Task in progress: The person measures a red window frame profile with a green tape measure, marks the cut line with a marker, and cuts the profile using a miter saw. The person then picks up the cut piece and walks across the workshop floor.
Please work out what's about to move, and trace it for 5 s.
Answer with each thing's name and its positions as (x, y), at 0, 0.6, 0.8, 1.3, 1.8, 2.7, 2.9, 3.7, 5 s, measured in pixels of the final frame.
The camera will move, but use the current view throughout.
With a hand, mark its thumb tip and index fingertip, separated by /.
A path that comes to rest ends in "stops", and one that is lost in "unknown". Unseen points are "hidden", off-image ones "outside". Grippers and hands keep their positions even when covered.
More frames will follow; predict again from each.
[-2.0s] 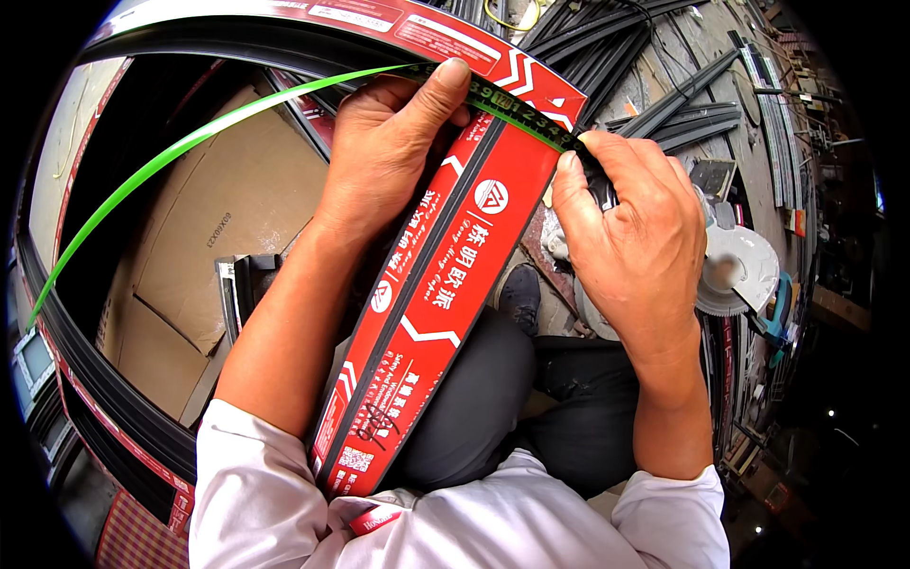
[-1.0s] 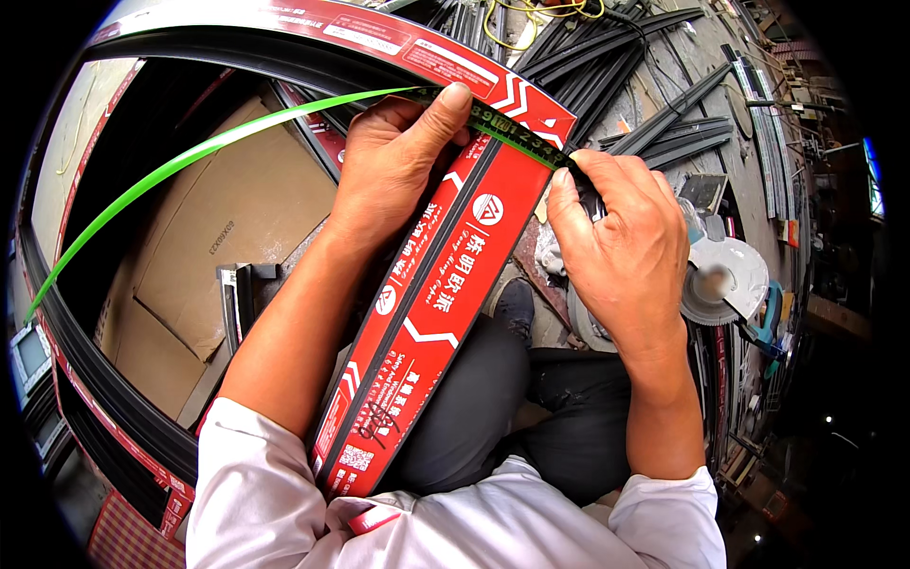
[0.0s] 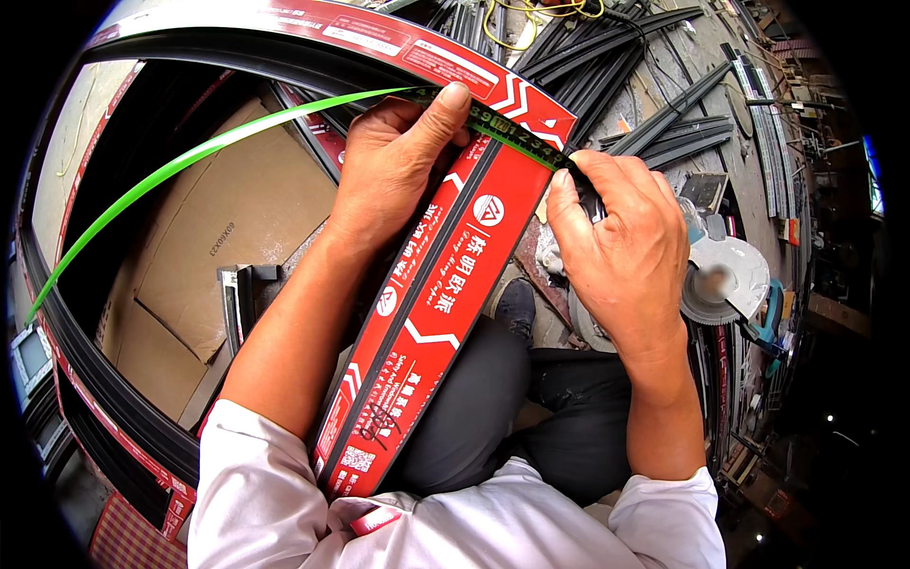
green tape measure: (518, 134) (526, 138) (527, 134) (516, 125) (465, 127) (464, 126) (467, 121) (489, 111) (473, 125)
left hand: (460, 90)/(472, 122) (440, 82)/(459, 131) (422, 78)/(444, 126) (362, 60)/(399, 95) (271, 69)/(316, 74) (286, 67)/(332, 78) (314, 63)/(353, 86) (320, 59)/(360, 73) (345, 66)/(370, 109)
right hand: (566, 181)/(581, 163) (591, 188)/(600, 175) (618, 193)/(624, 185) (680, 227)/(681, 231) (701, 258)/(702, 263) (676, 241)/(676, 251) (654, 240)/(652, 243) (680, 219)/(681, 215) (645, 226)/(647, 239)

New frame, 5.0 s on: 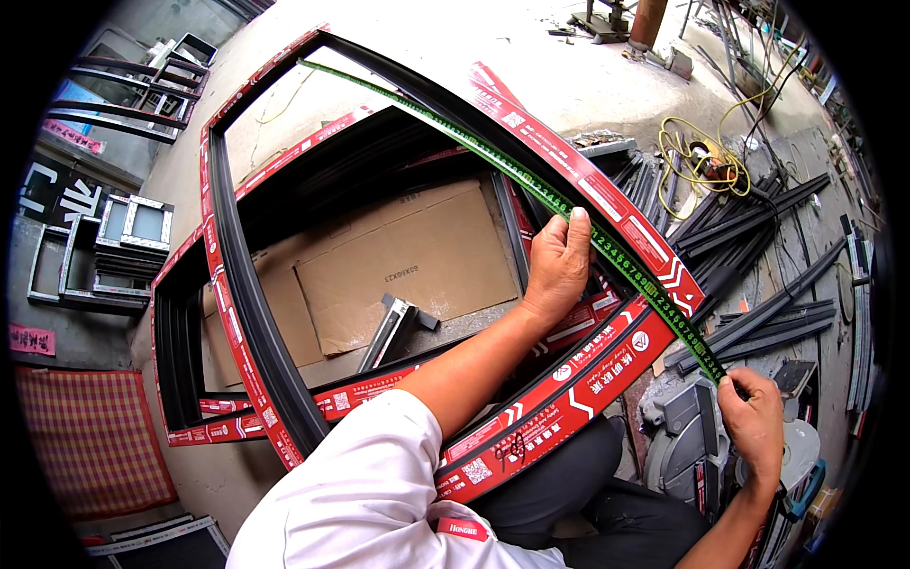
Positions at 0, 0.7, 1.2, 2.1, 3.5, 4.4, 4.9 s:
green tape measure: (644, 283) (642, 295) (647, 302) (644, 269) (639, 261) (637, 264) (644, 272)
left hand: (583, 210)/(585, 245) (572, 203)/(582, 229) (572, 201)/(582, 225) (572, 174)/(589, 197) (567, 175)/(588, 197) (567, 177)/(586, 201) (561, 172)/(580, 192)
right hand: (726, 382)/(725, 393) (695, 387)/(699, 368) (713, 416)/(710, 398) (716, 391)/(715, 381) (719, 387)/(721, 374) stops

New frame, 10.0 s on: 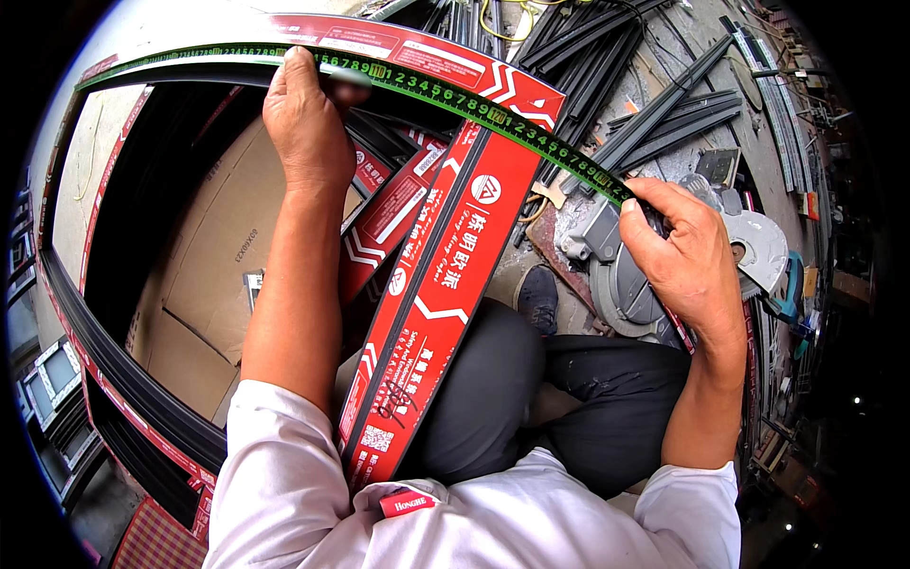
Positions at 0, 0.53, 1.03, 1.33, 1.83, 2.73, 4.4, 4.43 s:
left hand: (294, 50)/(333, 53) (295, 50)/(332, 53) (293, 51)/(333, 52) (293, 51)/(333, 52) (294, 51)/(332, 52) (294, 50)/(333, 51) (321, 46)/(356, 57) (321, 47)/(356, 57)

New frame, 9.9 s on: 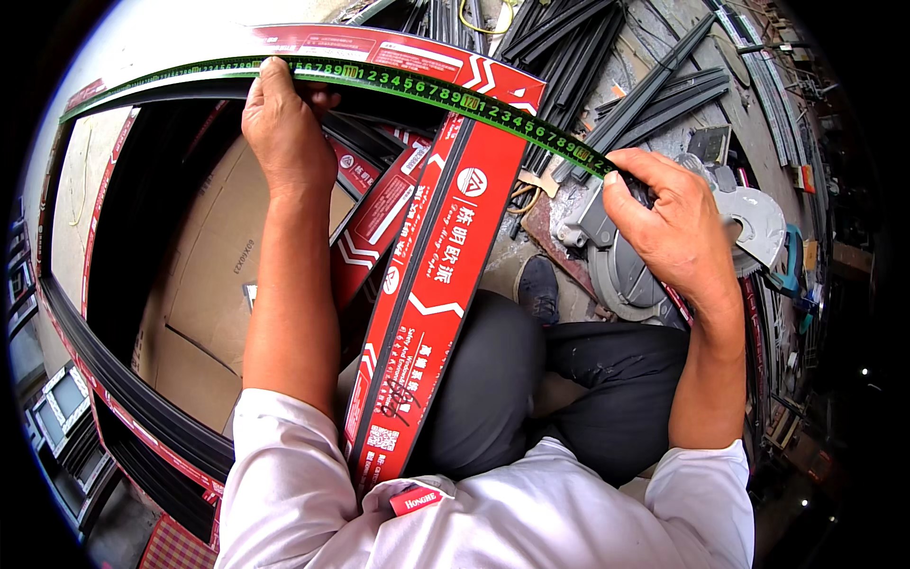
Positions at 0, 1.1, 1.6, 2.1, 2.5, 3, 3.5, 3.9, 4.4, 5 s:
green tape measure: (444, 94) (437, 90) (484, 146) (596, 234) (654, 296) (666, 305) (663, 266) (647, 291) (649, 307) (665, 349)
red and black window frame: (427, 269) (427, 269) (427, 269) (364, 365) (323, 347) (316, 352) (340, 362) (329, 415) (344, 376) (344, 376)
left hand: (270, 60)/(303, 65) (282, 50)/(314, 65) (368, 47)/(390, 75) (505, 230)/(498, 154) (466, 185)/(440, 112) (447, 178)/(412, 108) (441, 249)/(390, 172) (374, 372)/(319, 308) (614, 407)/(653, 375) (648, 310)/(634, 297)
right hand: (616, 183)/(615, 165) (616, 188)/(610, 172) (610, 288)/(601, 282) (604, 381)/(597, 392) (613, 409)/(600, 407) (625, 411)/(614, 412) (625, 398)/(613, 399) (632, 395)/(625, 394) (648, 396)/(639, 386) (681, 389)/(675, 379)

